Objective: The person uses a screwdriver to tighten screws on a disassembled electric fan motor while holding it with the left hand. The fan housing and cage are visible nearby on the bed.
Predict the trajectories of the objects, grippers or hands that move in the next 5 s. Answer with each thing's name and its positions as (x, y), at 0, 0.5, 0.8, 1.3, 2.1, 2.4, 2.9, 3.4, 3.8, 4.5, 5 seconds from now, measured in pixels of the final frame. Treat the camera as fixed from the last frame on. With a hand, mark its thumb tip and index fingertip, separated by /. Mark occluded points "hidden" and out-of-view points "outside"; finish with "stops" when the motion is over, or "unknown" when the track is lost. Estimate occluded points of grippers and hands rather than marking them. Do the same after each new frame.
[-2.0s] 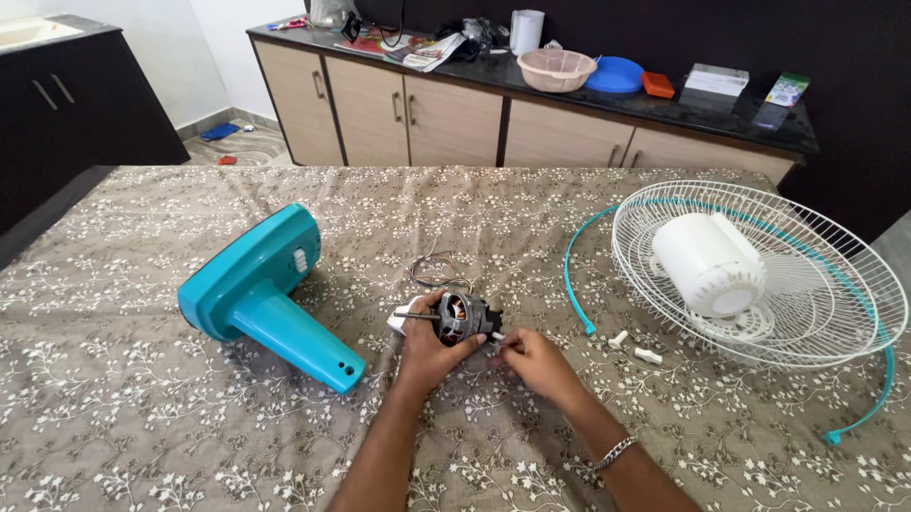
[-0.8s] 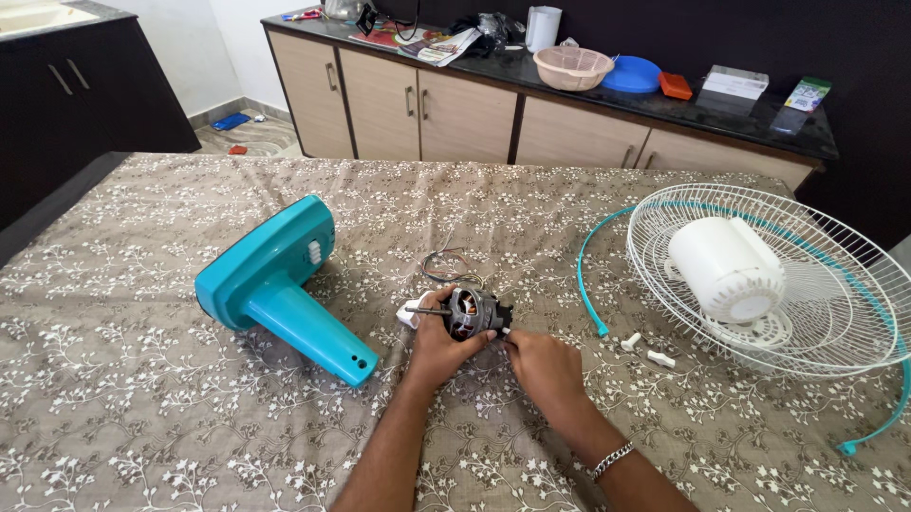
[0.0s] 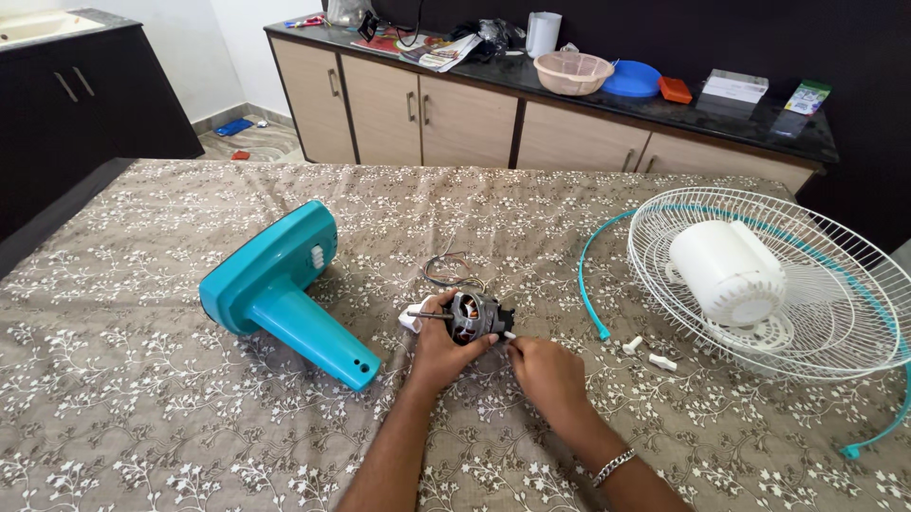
grey and black fan motor: (477, 319) (478, 320) (475, 320) (477, 316) (454, 302) (464, 308) stops
green-handled screwdriver: (514, 347) (514, 347) (515, 349) (517, 353) (499, 366) (499, 371) (500, 367) (505, 369) (504, 365) hidden hidden
left hand: (493, 339)/(452, 293) (494, 340)/(452, 291) (492, 341)/(452, 293) (493, 339)/(452, 292) (452, 312)/(425, 286) (463, 318)/(431, 289) (470, 322)/(441, 290) (465, 319)/(434, 290) (466, 318)/(434, 290) (469, 321)/(442, 289) (465, 319)/(434, 291)
right hand: (511, 352)/(515, 351) (509, 351)/(520, 354) (512, 349)/(516, 353) (513, 355)/(516, 340) (498, 341)/(482, 335) (493, 341)/(478, 339) (494, 338)/(487, 355) (500, 334)/(485, 340) stops

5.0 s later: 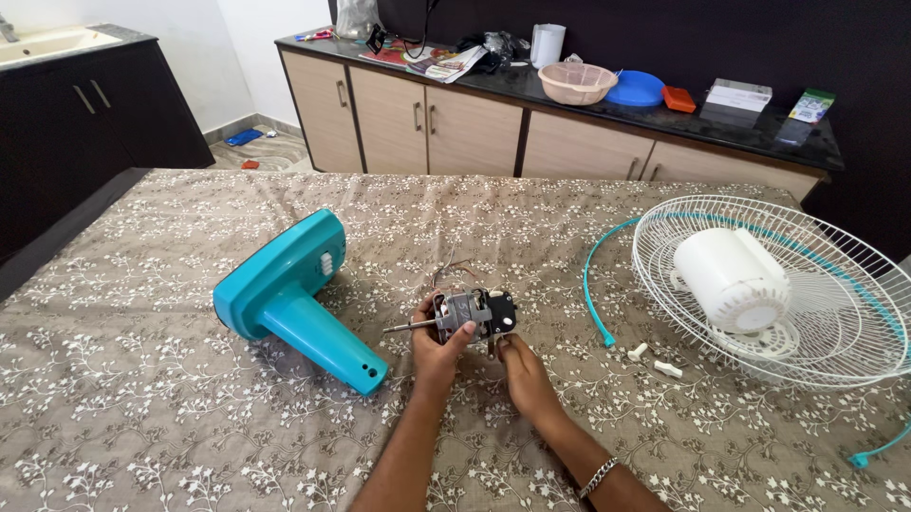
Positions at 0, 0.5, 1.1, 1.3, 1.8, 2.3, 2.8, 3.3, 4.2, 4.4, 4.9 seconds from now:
green-handled screwdriver: hidden hidden (510, 365) (514, 360) (525, 347) (534, 335) (526, 377) (520, 369) (516, 365) (522, 363) hidden
left hand: (469, 325)/(438, 297) (477, 327)/(447, 294) (461, 320)/(433, 295) (468, 323)/(438, 296) (495, 338)/(458, 300) (490, 337)/(457, 296) (485, 339)/(454, 296) (486, 341)/(459, 301) (487, 339)/(459, 299) (490, 342)/(462, 301) (493, 344)/(459, 302)
right hand: (503, 340)/(494, 348) (502, 342)/(492, 344) (517, 348)/(502, 356) (533, 334)/(522, 355) (539, 335)/(525, 330) (532, 339)/(525, 341) (528, 367)/(518, 383) (522, 364)/(512, 377) (522, 370)/(508, 378) (522, 369)/(509, 377) (523, 366)/(525, 370)

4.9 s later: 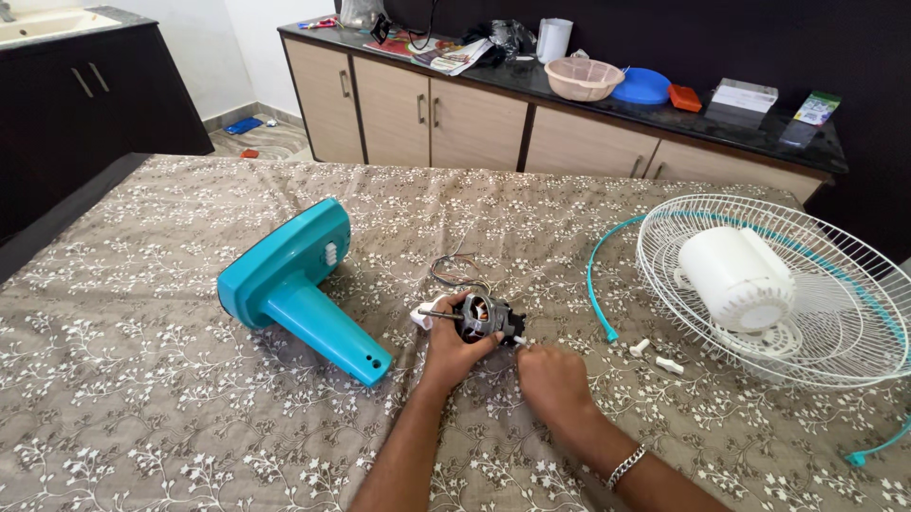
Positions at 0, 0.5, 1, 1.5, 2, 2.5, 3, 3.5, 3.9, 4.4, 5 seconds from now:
right hand: (528, 359)/(530, 363) (525, 349)/(530, 356) (526, 348)/(522, 342) (525, 356)/(521, 346) (521, 349)/(534, 361) (527, 352)/(533, 362) (527, 354)/(534, 363) (522, 349)/(533, 365) (523, 350)/(534, 360) (531, 353)/(532, 358) (532, 351)/(530, 352)

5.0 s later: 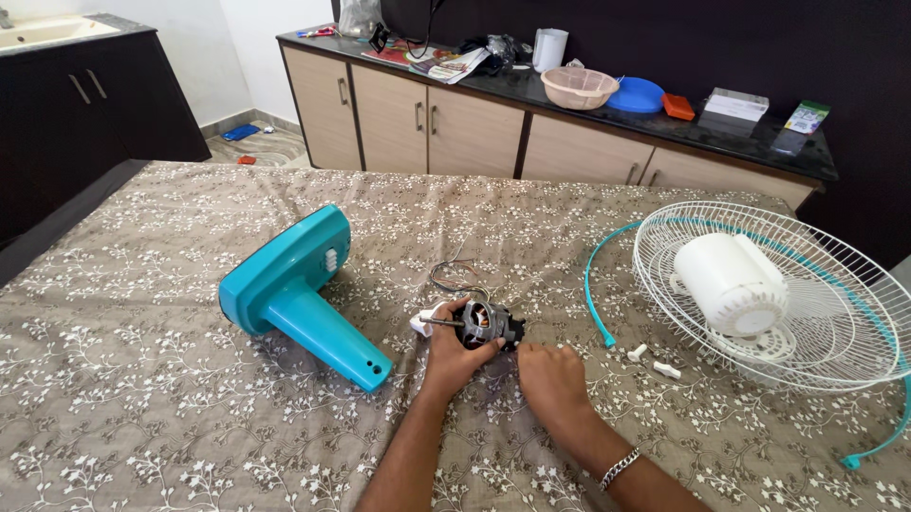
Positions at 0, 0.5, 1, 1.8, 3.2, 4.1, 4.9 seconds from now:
green-handled screwdriver: hidden hidden (517, 355) (529, 356) (533, 364) (578, 342) (544, 323)
left hand: (499, 344)/(465, 302) (501, 344)/(466, 301) (499, 345)/(465, 303) (497, 343)/(464, 302) (490, 326)/(454, 296) (505, 359)/(485, 306) (497, 360)/(486, 310)
right hand: (530, 356)/(528, 358) (526, 357)/(532, 367) (519, 361)/(530, 354) (521, 360)/(527, 345) (525, 372)/(524, 361) (583, 333)/(587, 334) (541, 328)/(528, 320)

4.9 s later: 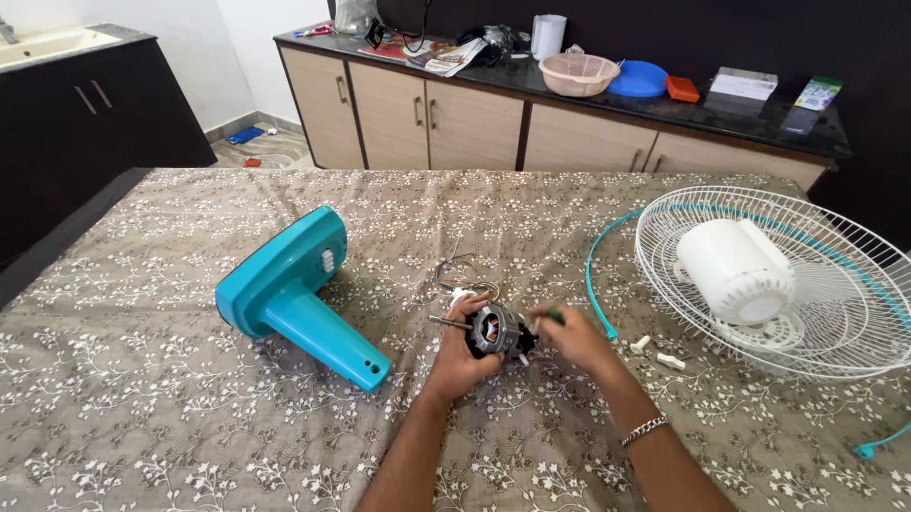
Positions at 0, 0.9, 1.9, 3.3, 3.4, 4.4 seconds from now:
right hand: (541, 323)/(529, 314) (539, 337)/(536, 332) (588, 285)/(577, 300) (579, 280)/(559, 287) (575, 274)/(558, 289) (586, 285)/(567, 295)

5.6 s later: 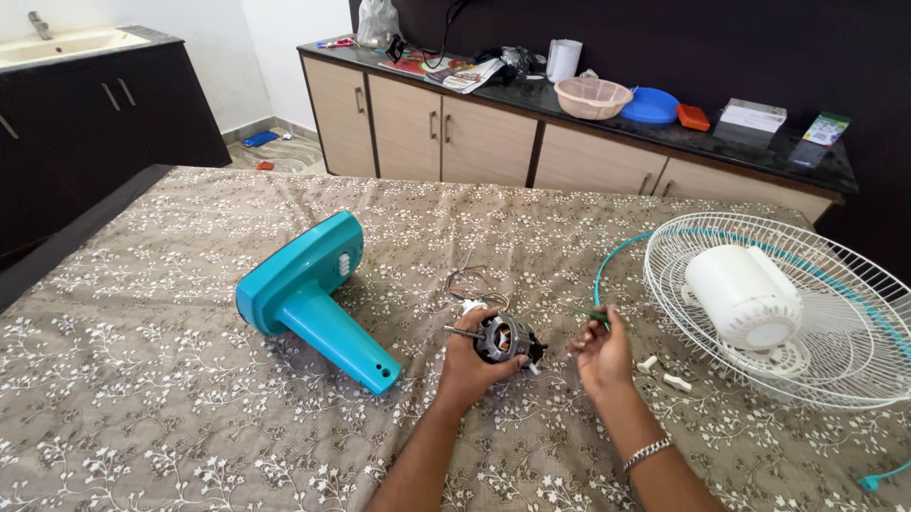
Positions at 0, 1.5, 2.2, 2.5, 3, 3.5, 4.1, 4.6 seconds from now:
grey and black fan motor: (507, 340) (490, 331) stops
green-handled screwdriver: (592, 326) (520, 370) (548, 346) (552, 361) (537, 375) (537, 375) (538, 363) (523, 369)
left hand: (521, 363)/(496, 313) (496, 330)/(462, 300) stops
right hand: (612, 306)/(596, 315) (523, 376)/(515, 370) (555, 359)/(556, 342) (545, 366)/(543, 355) (525, 378)/(533, 374) (525, 377)/(532, 375) (531, 372)/(540, 356) (515, 388)/(512, 370)

